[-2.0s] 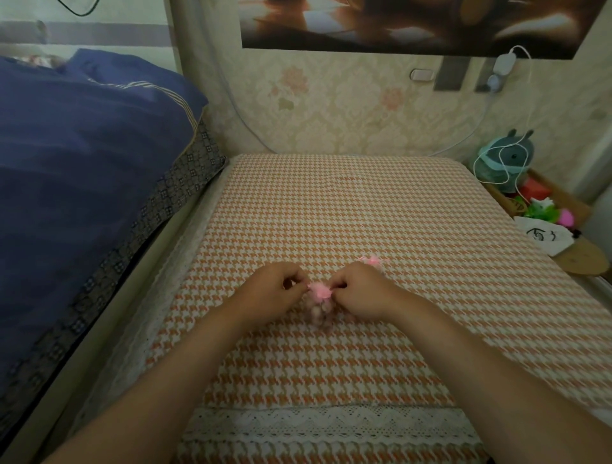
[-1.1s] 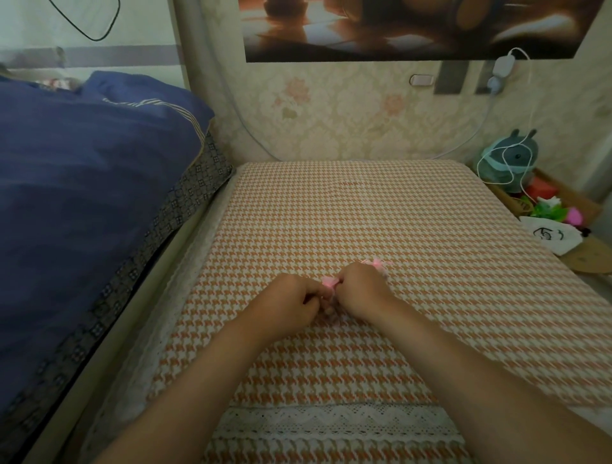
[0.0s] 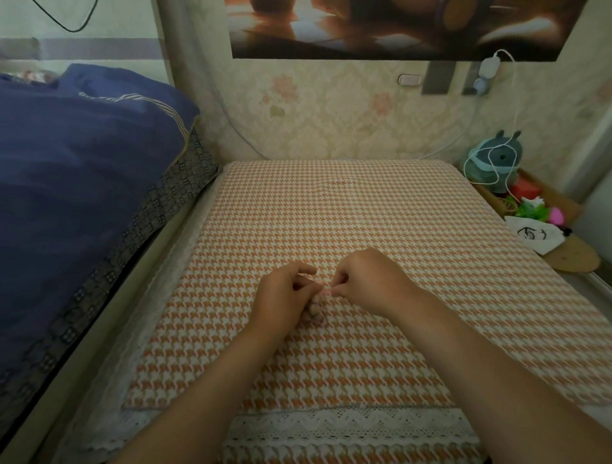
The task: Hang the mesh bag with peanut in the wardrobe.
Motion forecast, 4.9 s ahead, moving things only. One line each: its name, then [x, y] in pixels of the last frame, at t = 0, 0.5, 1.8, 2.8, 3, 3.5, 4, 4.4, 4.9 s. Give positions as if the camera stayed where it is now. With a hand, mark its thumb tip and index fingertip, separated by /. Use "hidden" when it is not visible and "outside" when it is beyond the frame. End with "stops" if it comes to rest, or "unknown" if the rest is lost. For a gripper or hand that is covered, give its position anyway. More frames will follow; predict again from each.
pink mesh bag of peanuts: [315, 306] [313, 309] [316, 306] [327, 307] [327, 306] [323, 309] [326, 309] [328, 307] [322, 305]
left hand: [318, 283]/[318, 272] [320, 285]/[313, 271] [315, 284]/[317, 278] [322, 287]/[316, 277] [321, 288]/[318, 278] [316, 285]/[316, 281] [330, 298]/[320, 286] [329, 291]/[326, 289] [305, 291]/[307, 297]
right hand: [327, 287]/[332, 291] [316, 287]/[310, 284] [317, 278]/[312, 279] [321, 280]/[317, 280] [322, 280]/[325, 275] [320, 286]/[321, 290] [325, 289]/[322, 298] [329, 290]/[327, 300] [329, 292]/[330, 292]

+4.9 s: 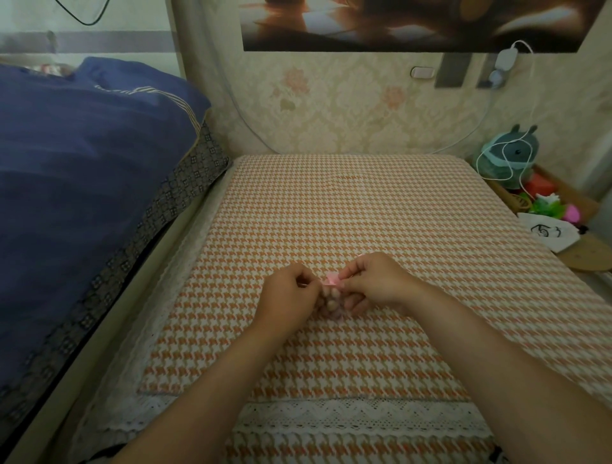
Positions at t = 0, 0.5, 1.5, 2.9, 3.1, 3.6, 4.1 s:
pink mesh bag of peanuts: [332, 298] [330, 302] [321, 268] [588, 93] outside hidden hidden
pink mesh bag of peanuts: hidden [368, 259] [364, 265] outside outside hidden hidden
left hand: [315, 284]/[317, 290] [314, 286]/[315, 292] [330, 279]/[327, 267] outside outside unknown
right hand: [338, 285]/[340, 285] [343, 295]/[338, 296] [350, 274]/[366, 247] outside outside unknown

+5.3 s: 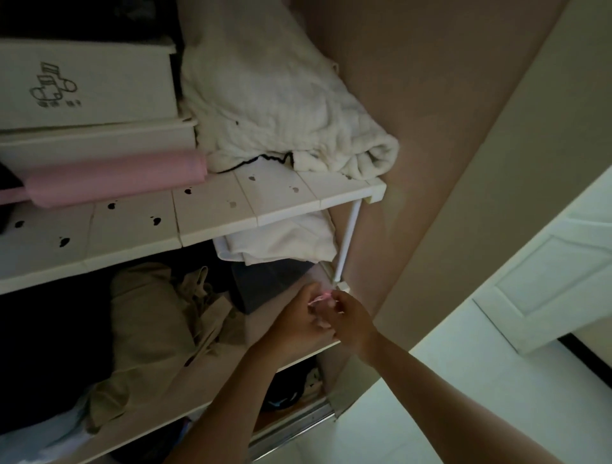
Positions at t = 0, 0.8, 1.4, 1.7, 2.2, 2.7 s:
pink mesh bag of peanuts: [321, 306] hidden hidden [379, 325] [379, 325] hidden
pink mesh bag of peanuts: hidden [346, 317] [350, 291] [383, 258] outside outside
left hand: [339, 316]/[333, 298] [347, 304]/[347, 304] [347, 288]/[356, 285] [393, 252]/[388, 258] unknown
right hand: [317, 301]/[317, 300] [341, 322]/[347, 304] [340, 295]/[343, 281] [370, 269]/[370, 228] outside outside

